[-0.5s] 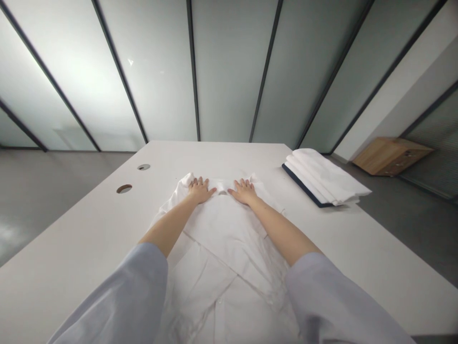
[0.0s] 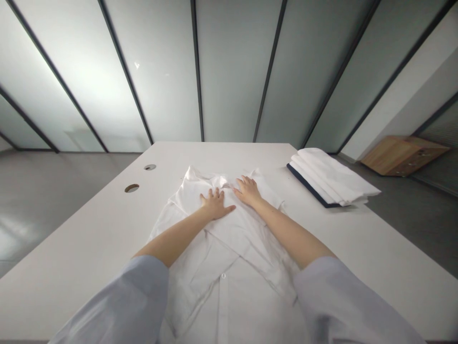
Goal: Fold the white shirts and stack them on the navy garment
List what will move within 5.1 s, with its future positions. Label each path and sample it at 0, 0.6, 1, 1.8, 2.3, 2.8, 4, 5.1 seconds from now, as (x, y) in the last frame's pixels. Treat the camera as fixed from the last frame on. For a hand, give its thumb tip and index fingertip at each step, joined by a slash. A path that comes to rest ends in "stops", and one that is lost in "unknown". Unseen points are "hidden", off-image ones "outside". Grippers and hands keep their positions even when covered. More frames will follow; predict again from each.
white shirt: (225, 244) (225, 209) (226, 194) (226, 189) (225, 184) (225, 183) (230, 199) (227, 193)
left hand: (235, 206)/(224, 193) (229, 200)/(221, 193) (225, 198)/(216, 187) (220, 206)/(212, 201) (227, 215)/(225, 204) (219, 211)/(229, 202) (182, 179)/(184, 176) (204, 173)/(201, 168)
right hand: (233, 189)/(236, 181) (235, 195)/(238, 187) (238, 193)/(240, 184) (246, 208)/(246, 207) (241, 210)/(241, 208) (245, 212)/(238, 203) (280, 178)/(275, 178) (253, 166)/(254, 160)

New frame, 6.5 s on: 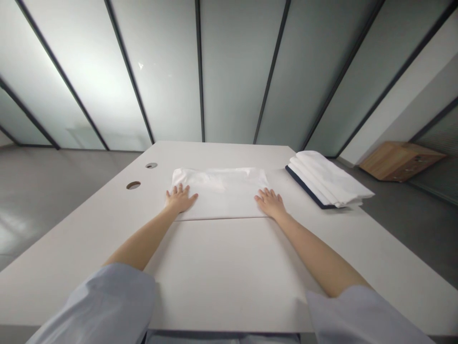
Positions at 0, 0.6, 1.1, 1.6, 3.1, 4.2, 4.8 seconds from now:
white shirt: (223, 193) (225, 198) (223, 205) (223, 206) (234, 208) (228, 211) (234, 193)
left hand: (197, 194)/(189, 187) (212, 188)/(212, 184) (223, 195)/(222, 185) (194, 187)/(187, 179) (214, 192)/(209, 191) (210, 192)/(210, 182) (206, 167)/(204, 167)
right hand: (255, 197)/(258, 192) (240, 194)/(241, 185) (227, 195)/(228, 189) (250, 185)/(254, 179) (257, 192)/(261, 196) (256, 199)/(249, 186) (268, 167)/(268, 167)

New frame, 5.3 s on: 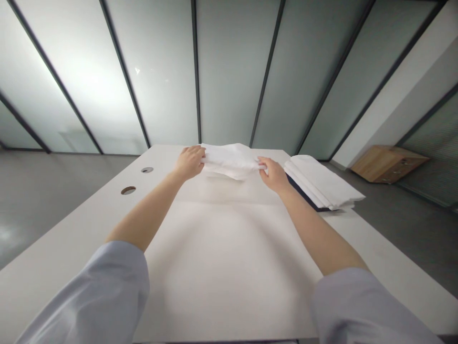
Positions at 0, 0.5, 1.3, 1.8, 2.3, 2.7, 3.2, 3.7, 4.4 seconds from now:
white shirt: (229, 161) (225, 192) (227, 194) (225, 194) (224, 197) (225, 197) (227, 205) (224, 204) (258, 200)
left hand: (201, 164)/(206, 157) (199, 207)/(207, 197) (204, 208)/(206, 192) (200, 196)/(200, 194) (197, 193)/(194, 192) (206, 195)/(206, 185) (212, 204)/(205, 191) (191, 190)/(189, 185) (194, 191)/(192, 187)
right hand: (261, 171)/(256, 162) (252, 210)/(245, 199) (253, 204)/(248, 199) (251, 203)/(247, 201) (252, 196)/(252, 197) (244, 200)/(243, 189) (241, 205)/(246, 204) (227, 202)/(231, 201) (264, 195)/(267, 195)

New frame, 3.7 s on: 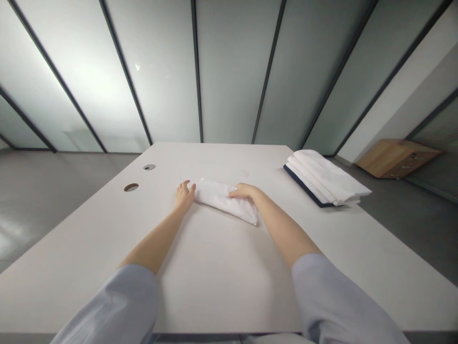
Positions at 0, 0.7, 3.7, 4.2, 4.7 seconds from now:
white shirt: (225, 200) (260, 196) (344, 154) (324, 162) (327, 159)
left hand: (193, 186)/(190, 182) (195, 187)/(193, 183) (205, 180)/(212, 188) stops
right hand: (229, 197)/(232, 196) (266, 191)/(269, 190) (346, 141)/(348, 149) (324, 164)/(331, 168) (347, 182)/(340, 173)

